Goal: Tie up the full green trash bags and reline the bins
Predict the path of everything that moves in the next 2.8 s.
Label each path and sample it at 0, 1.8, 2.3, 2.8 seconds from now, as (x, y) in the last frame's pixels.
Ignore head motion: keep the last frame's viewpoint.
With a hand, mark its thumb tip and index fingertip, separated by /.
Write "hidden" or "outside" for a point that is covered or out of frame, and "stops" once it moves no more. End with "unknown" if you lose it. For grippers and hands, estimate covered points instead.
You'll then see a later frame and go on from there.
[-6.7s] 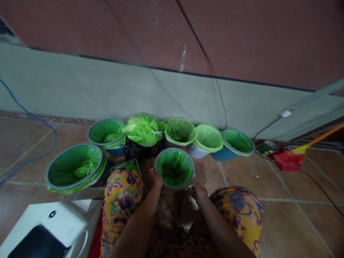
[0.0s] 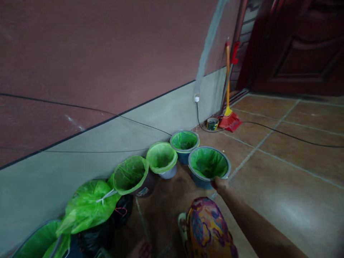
right hand: (213, 178)/(214, 177) (150, 193)/(149, 188) outside outside

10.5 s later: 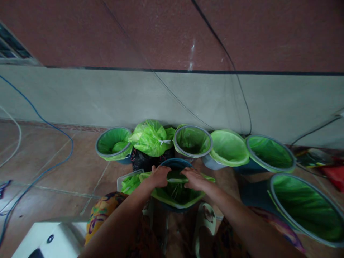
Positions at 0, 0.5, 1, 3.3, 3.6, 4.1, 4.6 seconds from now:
left hand: (165, 181)/(172, 172) (165, 168)/(166, 170) (169, 169)/(169, 159) (179, 167)/(181, 154) (177, 163)/(179, 153) (180, 160)/(181, 152) (177, 158)/(180, 149)
right hand: (186, 187)/(180, 176) (189, 164)/(188, 167) (189, 220)/(181, 201) (178, 174)/(178, 176) (176, 174)/(176, 165) (171, 174)/(171, 174) (167, 174)/(169, 162)

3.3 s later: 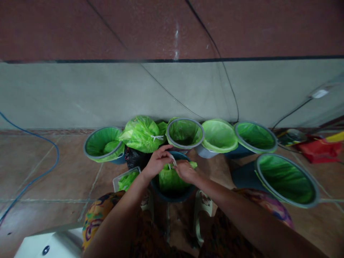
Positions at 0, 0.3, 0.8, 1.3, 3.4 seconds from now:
left hand: (174, 160)/(175, 147) (171, 157)/(173, 147) (174, 153)/(174, 145) (171, 152)/(172, 143) (163, 162)/(165, 163)
right hand: (174, 167)/(174, 169) (171, 168)/(171, 158) (166, 168)/(166, 168) (162, 168)/(164, 157) (180, 163)/(178, 165)

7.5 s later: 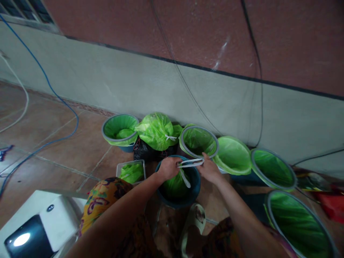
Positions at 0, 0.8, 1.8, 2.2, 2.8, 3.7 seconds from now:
left hand: (177, 167)/(182, 167) (182, 164)/(182, 164) (184, 166)/(183, 168) (184, 166)/(183, 169) (183, 166)/(182, 169) (176, 165)/(172, 170)
right hand: (196, 162)/(197, 153) (182, 165)/(180, 165) (190, 165)/(185, 166) (188, 166)/(184, 166) (186, 161)/(185, 161) (191, 166)/(190, 172)

